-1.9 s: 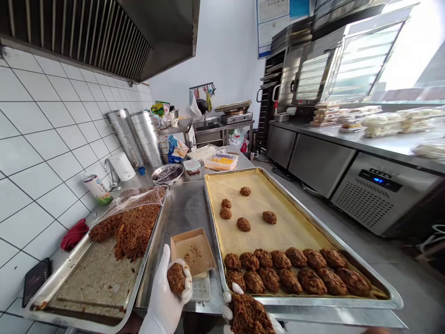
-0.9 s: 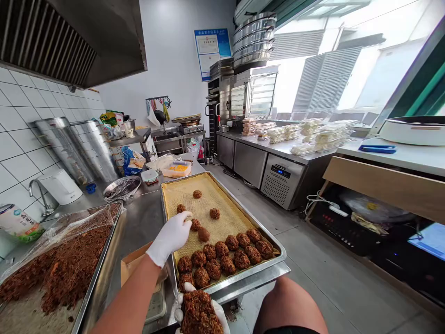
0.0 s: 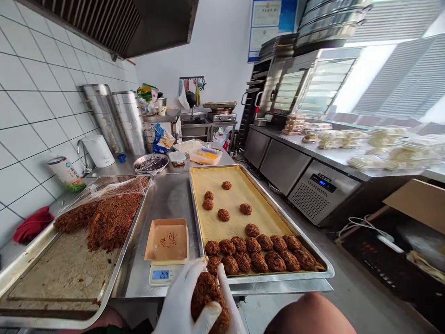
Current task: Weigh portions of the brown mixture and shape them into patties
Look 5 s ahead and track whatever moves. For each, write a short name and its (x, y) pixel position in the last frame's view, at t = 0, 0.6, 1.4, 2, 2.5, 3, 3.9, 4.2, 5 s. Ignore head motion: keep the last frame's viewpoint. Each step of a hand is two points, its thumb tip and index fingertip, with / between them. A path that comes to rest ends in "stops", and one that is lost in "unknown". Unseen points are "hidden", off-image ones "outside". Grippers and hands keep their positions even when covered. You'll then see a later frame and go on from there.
large lump of brown mixture: (209, 299) (207, 318) (209, 311) (216, 318) (214, 314) (217, 316) (217, 324) (220, 318) (219, 321)
brown patty: hidden hidden hidden (166, 247) (167, 236) stops
left hand: (207, 299)/(203, 265) (204, 298)/(207, 304) (197, 287)/(199, 283) (174, 242)/(175, 247) (179, 272)/(185, 265) (197, 311)/(209, 295) (193, 314)/(203, 312) (192, 295)/(195, 294) (194, 305)/(204, 307)
right hand: (221, 272)/(204, 265) (211, 294)/(206, 291) (212, 311)/(202, 281) (226, 308)/(207, 293) (224, 304)/(207, 282) (223, 310)/(209, 284) (220, 317)/(205, 294) (224, 309)/(209, 291) (221, 313)/(209, 296)

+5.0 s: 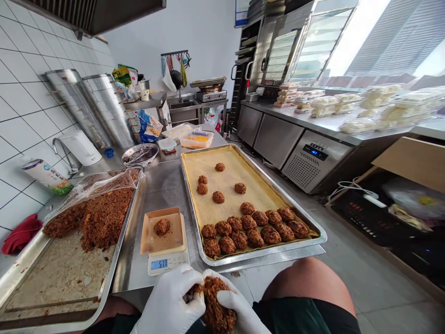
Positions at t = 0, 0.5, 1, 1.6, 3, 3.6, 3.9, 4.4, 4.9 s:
large lump of brown mixture: (218, 303) (220, 298) (227, 298) (217, 300) (226, 313) (225, 299) (222, 297) (219, 298) (223, 296)
left hand: (192, 292)/(202, 292) (155, 226)/(162, 223) (133, 226)/(136, 221) (195, 285)/(207, 281) (179, 278)/(187, 274) (154, 225)/(158, 225) (141, 236)/(145, 232) (150, 239)/(155, 231) (180, 256)/(187, 257)
right hand: (219, 297)/(206, 281) (223, 286)/(209, 277) (229, 285)/(214, 275) (222, 286)/(208, 275) (234, 304)/(213, 290) (231, 287)/(215, 274) (230, 285)/(213, 274) (226, 284)/(210, 272) (230, 284)/(213, 272)

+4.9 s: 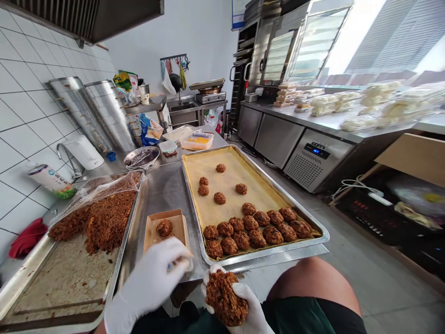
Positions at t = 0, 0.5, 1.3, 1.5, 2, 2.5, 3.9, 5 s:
brown patty: (165, 228) (165, 228) (165, 228) (165, 228) (165, 228) (165, 228) (164, 224) (170, 268)
left hand: (183, 258)/(190, 258) (204, 302)/(214, 295) (161, 227)/(167, 228) (153, 228)/(161, 224) (158, 229)/(163, 225) (157, 225)/(160, 226) (164, 225)/(172, 218) (166, 236)/(175, 254)
right hand: (234, 285)/(216, 273) (233, 297)/(219, 279) (236, 292)/(218, 281) (238, 289)/(220, 277) (235, 287)/(218, 276) (236, 287)/(219, 276) (236, 281)/(221, 274) (232, 280)/(217, 274)

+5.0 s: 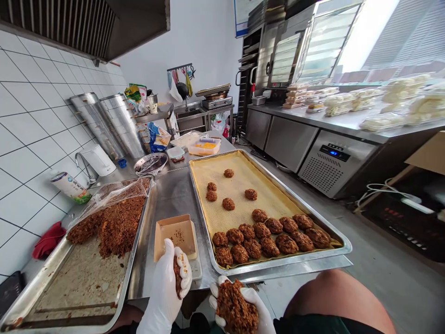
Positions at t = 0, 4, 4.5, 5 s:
brown patty: (177, 275) (192, 276) (201, 274) (190, 269)
left hand: (173, 242)/(182, 260) (210, 268)/(203, 264) (202, 262)/(203, 249) (204, 262)/(200, 256)

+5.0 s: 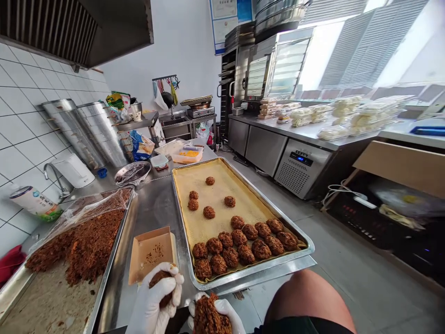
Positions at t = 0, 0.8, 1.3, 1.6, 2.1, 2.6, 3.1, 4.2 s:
large lump of brown mixture: (211, 316) (228, 304) (189, 315) (198, 317) (199, 318) (205, 318) (202, 311) (201, 320)
brown patty: (161, 287) (196, 224) stops
small portion of brown mixture: hidden hidden hidden hidden (179, 298) (150, 260) (150, 263) (150, 263)
left hand: (176, 277)/(173, 271) (236, 310)/(231, 276) (194, 295)/(196, 309) (188, 294)/(193, 313) (188, 283)/(188, 290) (159, 249)/(162, 257) (141, 263)/(139, 259) (185, 316)/(194, 303)
right hand: (214, 300)/(200, 299) (246, 270)/(216, 254) (193, 278)/(193, 291) (195, 284)/(187, 286) (192, 294)/(189, 287) (212, 296)/(199, 292) (209, 288)/(200, 282) (195, 310)/(192, 295)

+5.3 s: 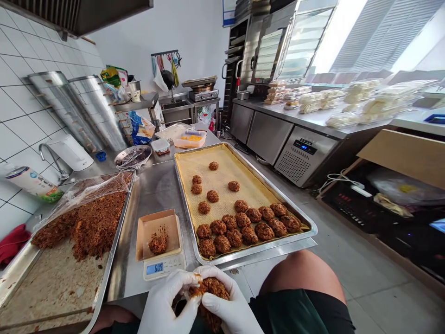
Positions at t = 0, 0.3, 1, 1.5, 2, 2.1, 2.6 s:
large lump of brown mixture: (212, 301) (215, 303) (214, 317) (218, 314) (214, 305) stops
left hand: (192, 294)/(202, 284) (193, 288)/(202, 284) (193, 292)/(208, 288) (175, 273)/(182, 276) (157, 241)/(163, 243) (155, 242)/(165, 242) (199, 289)/(207, 288)
right hand: (205, 299)/(200, 278) (205, 289)/(205, 286) (205, 295)/(200, 287) (216, 305)/(210, 311) (214, 268)/(201, 286) (216, 262)/(204, 282) (210, 267)/(204, 273)

